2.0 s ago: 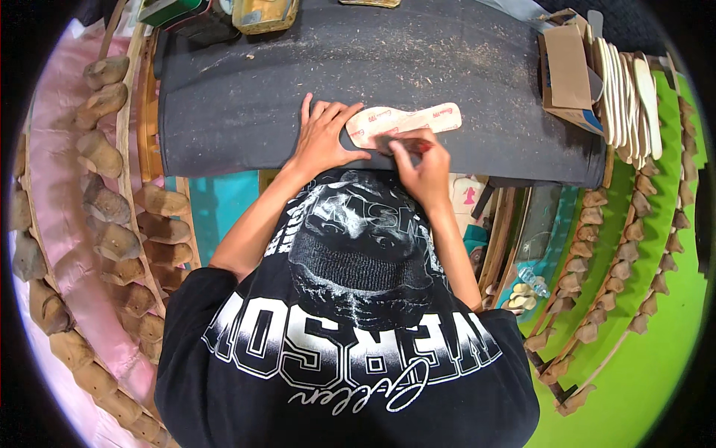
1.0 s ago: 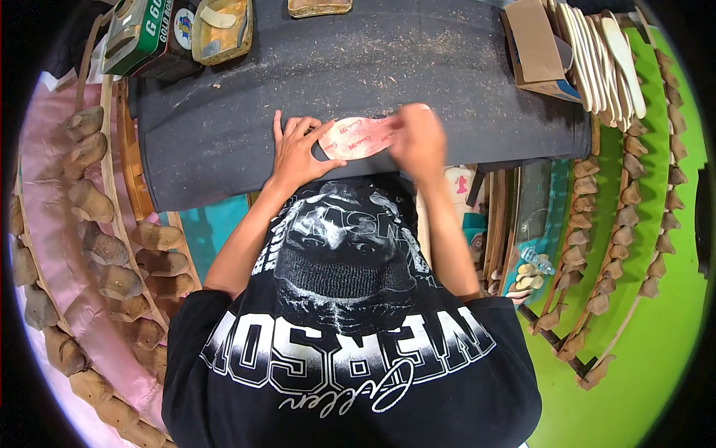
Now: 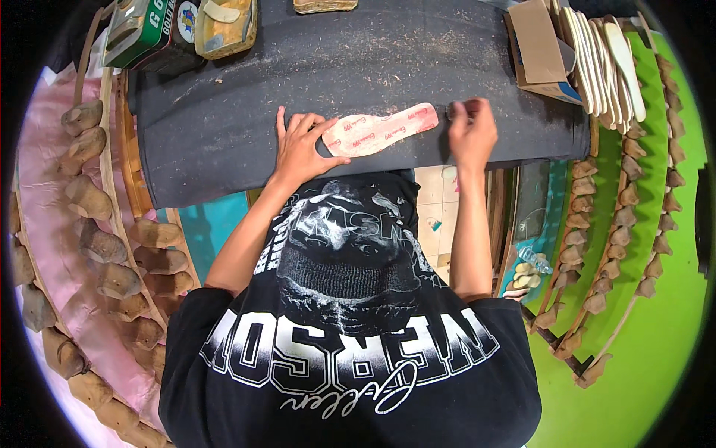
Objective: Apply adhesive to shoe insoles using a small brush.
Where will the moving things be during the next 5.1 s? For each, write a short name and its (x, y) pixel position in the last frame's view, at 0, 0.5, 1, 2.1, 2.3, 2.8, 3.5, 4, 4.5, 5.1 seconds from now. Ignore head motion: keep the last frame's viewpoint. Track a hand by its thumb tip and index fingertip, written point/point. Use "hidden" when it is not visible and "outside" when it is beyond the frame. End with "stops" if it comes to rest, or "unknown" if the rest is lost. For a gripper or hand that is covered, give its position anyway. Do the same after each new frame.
cream insole with red printed logos: (380, 130) (380, 128) (380, 129) (393, 128) (372, 134) (395, 113) (394, 106) stops
small glue brush with red-tipped handle: (463, 113) (466, 118) (469, 123) (341, 132) (395, 120) (448, 103) (451, 79) (454, 81) (467, 85) (453, 86)
left hand: (346, 162)/(335, 121) (346, 161)/(334, 121) (347, 161)/(333, 121) (343, 155)/(321, 114) (344, 160)/(324, 113) (360, 146)/(346, 108) (362, 139)/(347, 103) stops
right hand: (454, 106)/(456, 107) (453, 115)/(455, 114) (459, 118)/(463, 118) (343, 145)/(336, 137) (387, 123)/(391, 117) (442, 99)/(445, 100) (445, 70)/(447, 67) (450, 79)/(450, 73) (463, 87)/(463, 82) (445, 92)/(446, 86)

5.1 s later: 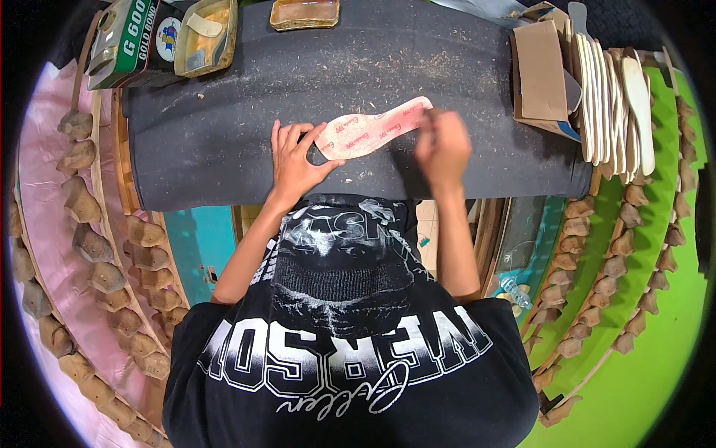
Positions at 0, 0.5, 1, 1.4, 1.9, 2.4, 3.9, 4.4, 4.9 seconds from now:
cream insole with red printed logos: (374, 130) (385, 126) (365, 132) (376, 128) (375, 129) (373, 128) (382, 121) (444, 91) (442, 97)
small glue brush with red-tipped handle: (434, 119) (340, 130) (371, 111) (446, 110) (453, 117) (450, 116) (337, 133) (482, 91) (473, 92)
left hand: (339, 163)/(325, 125) (341, 161)/(319, 115) (343, 162)/(320, 114) (344, 163)/(326, 126) (342, 164)/(324, 127) (342, 164)/(324, 128) (335, 153)/(315, 111) (380, 128)/(375, 91) (407, 118)/(407, 67)
right hand: (425, 124)/(427, 118) (339, 127)/(344, 119) (356, 122)/(361, 112) (435, 104)/(438, 104) (439, 115)/(443, 112) (440, 116)/(443, 112) (339, 137)/(340, 128) (487, 86)/(492, 85) (469, 86)/(476, 84)

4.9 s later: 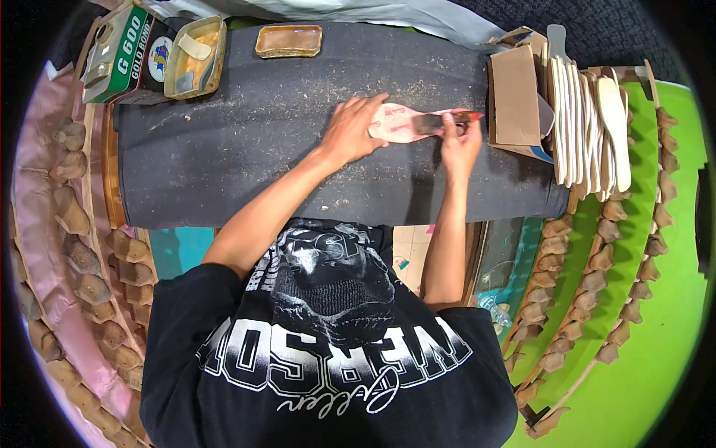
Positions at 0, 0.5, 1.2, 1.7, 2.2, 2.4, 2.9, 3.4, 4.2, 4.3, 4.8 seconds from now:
cream insole with red printed logos: (416, 124) (334, 155) (328, 158) (328, 158) (328, 158) (326, 159) (301, 172) (240, 279) (286, 301) (284, 296) (276, 284)
small glue brush with red-tipped handle: (445, 120) (369, 144) (330, 21) (330, 29) stops
left hand: (383, 145)/(384, 95) (303, 190)/(290, 144) (276, 67)/(273, 48) (278, 69)/(271, 43) (298, 160)/(287, 123) (297, 196)/(281, 150) (283, 208)/(252, 172) (232, 297)/(211, 296) (297, 308)/(288, 305) (299, 303)/(290, 300) (294, 290)/(283, 289)
right hand: (443, 113)/(450, 111) (363, 145)/(369, 138) (334, 16)/(338, 19) (331, 26)/(338, 35) (368, 126)/(372, 101) (380, 165)/(371, 127) (362, 161)/(347, 129) (287, 249)/(276, 246) (312, 299)/(305, 293) (309, 295)/(303, 289) (301, 284)/(296, 277)

